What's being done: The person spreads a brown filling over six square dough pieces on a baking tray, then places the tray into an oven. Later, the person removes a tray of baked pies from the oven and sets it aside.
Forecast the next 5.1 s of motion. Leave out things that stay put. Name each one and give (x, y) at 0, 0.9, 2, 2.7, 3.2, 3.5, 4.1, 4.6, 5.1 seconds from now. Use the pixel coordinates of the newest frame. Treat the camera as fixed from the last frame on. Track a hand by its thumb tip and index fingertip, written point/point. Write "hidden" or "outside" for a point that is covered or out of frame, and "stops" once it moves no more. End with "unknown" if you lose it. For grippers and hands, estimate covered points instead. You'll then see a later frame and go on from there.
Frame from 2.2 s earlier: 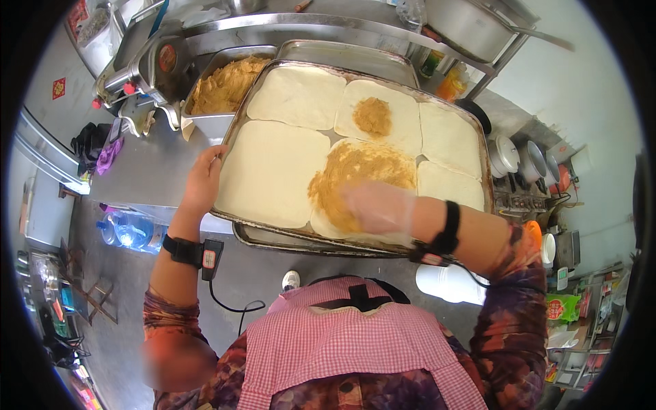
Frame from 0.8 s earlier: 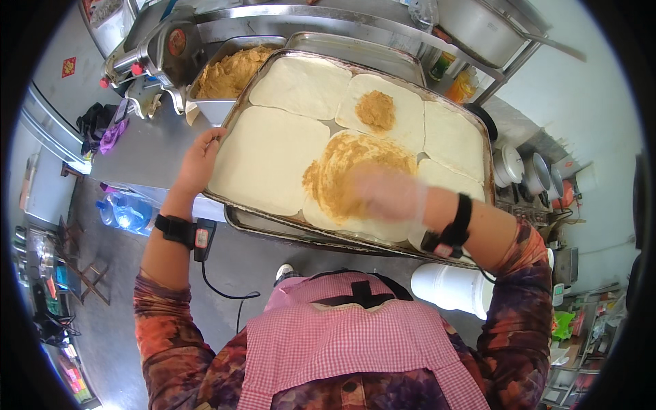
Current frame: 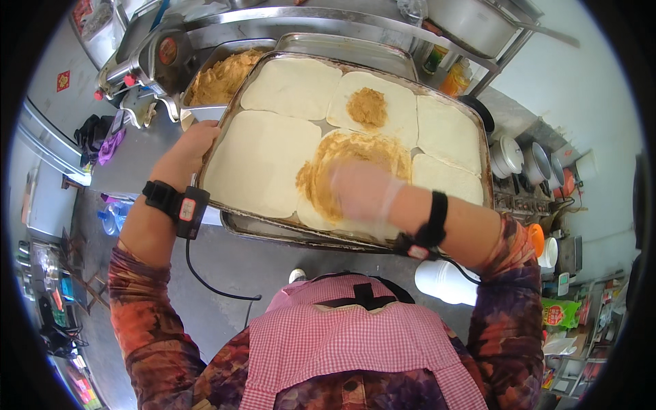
left hand: (223, 131)/(233, 127) (223, 137)/(236, 134) (205, 154)/(211, 151) (204, 153)/(209, 150) (206, 155)/(209, 150) (204, 156)/(207, 150) (200, 157)/(205, 152) (196, 157)/(199, 153) (194, 158)/(197, 152)
right hand: (346, 197)/(342, 191) (352, 185)/(348, 184) (384, 223)/(372, 222) (358, 191)/(348, 189) (392, 138)/(390, 134) (428, 120)/(425, 117) (441, 125)/(436, 120) (455, 131)/(455, 129) (439, 124)/(438, 123)

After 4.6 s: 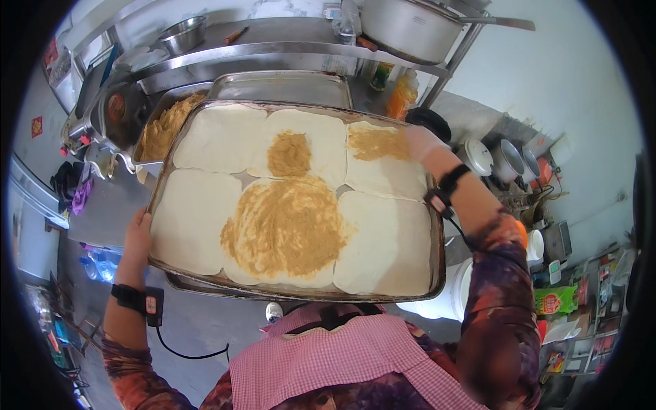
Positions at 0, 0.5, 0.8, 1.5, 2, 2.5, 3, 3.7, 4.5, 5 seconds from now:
left hand: (147, 214)/(150, 208) (146, 214)/(149, 207) (146, 215)/(150, 209) (145, 214)/(149, 207) (146, 215)/(150, 208) (146, 215)/(149, 208) (145, 213)/(149, 206) (151, 215)/(155, 207) (158, 214)/(167, 207) (155, 204)/(156, 190)
right hand: (399, 152)/(400, 150) (377, 150)/(376, 148) (406, 161)/(409, 161) (387, 167)/(387, 167) (408, 184)/(409, 185) (395, 176)/(395, 174) (379, 172)/(377, 172) (386, 188)/(387, 187) (361, 217)/(362, 216) (374, 253)/(350, 229)

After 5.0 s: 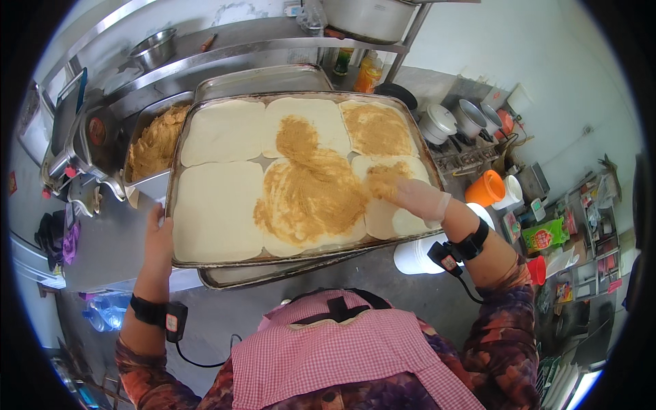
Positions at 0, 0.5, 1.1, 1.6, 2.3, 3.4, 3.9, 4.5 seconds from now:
left hand: (166, 214)/(162, 201) (432, 230)/(438, 211) (426, 230)/(424, 232) (249, 248)/(246, 251) (238, 271)/(225, 268) stops
right hand: (390, 203)/(366, 186) (367, 204)/(361, 170) (388, 194)/(374, 180) (356, 187)/(350, 181) (356, 179)/(355, 176) (393, 196)/(391, 194) (396, 208)/(391, 202) (425, 214)/(419, 214)

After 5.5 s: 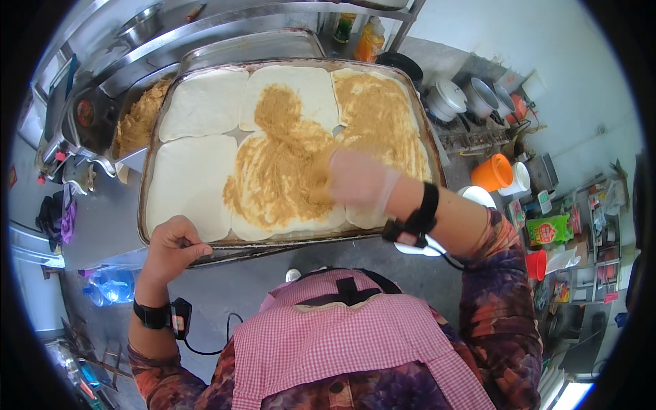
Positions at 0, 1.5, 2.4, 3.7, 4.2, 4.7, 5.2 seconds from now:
baking tray with six dough squares: (285, 147) (281, 144) (260, 141) (268, 142) (280, 148) stops
left hand: (209, 251)/(193, 249) (207, 252)/(193, 248) (149, 197)/(150, 182) (175, 199)/(168, 164) (179, 172)/(185, 154) stops
right hand: (330, 201)/(328, 196) (337, 214)/(321, 212) (282, 140)/(284, 138) (238, 91)/(237, 92) (248, 109)/(246, 109) (242, 119)/(236, 118) (216, 129)/(215, 130)

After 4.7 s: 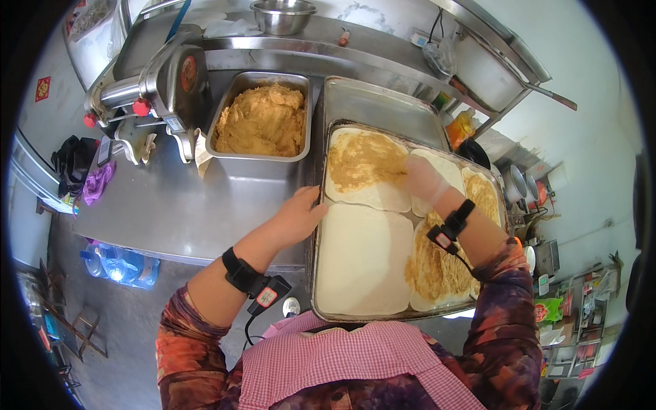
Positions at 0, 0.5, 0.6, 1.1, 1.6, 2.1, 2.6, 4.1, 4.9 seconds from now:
left hand: (323, 207)/(325, 192) (325, 207)/(327, 193) (324, 207)/(326, 192) (322, 207)/(325, 194) (322, 205)/(328, 196) (320, 205)/(321, 193) (315, 234)/(317, 215) (305, 231)/(306, 218) (302, 228)/(307, 220)
right hand: (389, 179)/(381, 174) (373, 181)/(368, 181) (389, 174)/(388, 173) (361, 179)/(348, 177) (386, 182)/(381, 175) (393, 193)/(386, 189) (427, 180)/(426, 170) (430, 182)/(432, 184) (425, 217)/(419, 213)

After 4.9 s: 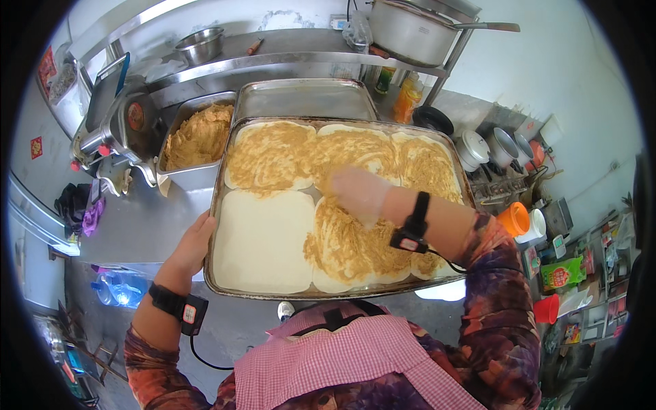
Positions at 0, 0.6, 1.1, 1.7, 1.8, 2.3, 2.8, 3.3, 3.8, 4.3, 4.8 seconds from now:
baking tray with six dough squares: (335, 200) (337, 199) (336, 198) (335, 197) (334, 196) (333, 199) (310, 200) (307, 200) (318, 198) (312, 193) (306, 192)
left hand: (215, 217)/(227, 211) (213, 217)/(223, 211) (214, 217)/(224, 212) (213, 216)/(225, 212) (214, 217)/(226, 213) (218, 218)/(229, 211) (224, 220)/(238, 206) (231, 220)/(241, 208) (232, 199)/(230, 205) (214, 210)/(219, 212) (215, 213)/(224, 215)
right hand: (348, 190)/(341, 187) (375, 193)/(376, 184) (411, 150)/(413, 152) (356, 193)/(361, 192) (376, 189)/(381, 186) (355, 222)/(357, 216) (263, 216)/(259, 205) (289, 227)/(289, 221) (262, 221)/(256, 218) (275, 220)/(280, 215) (251, 229)/(248, 228)

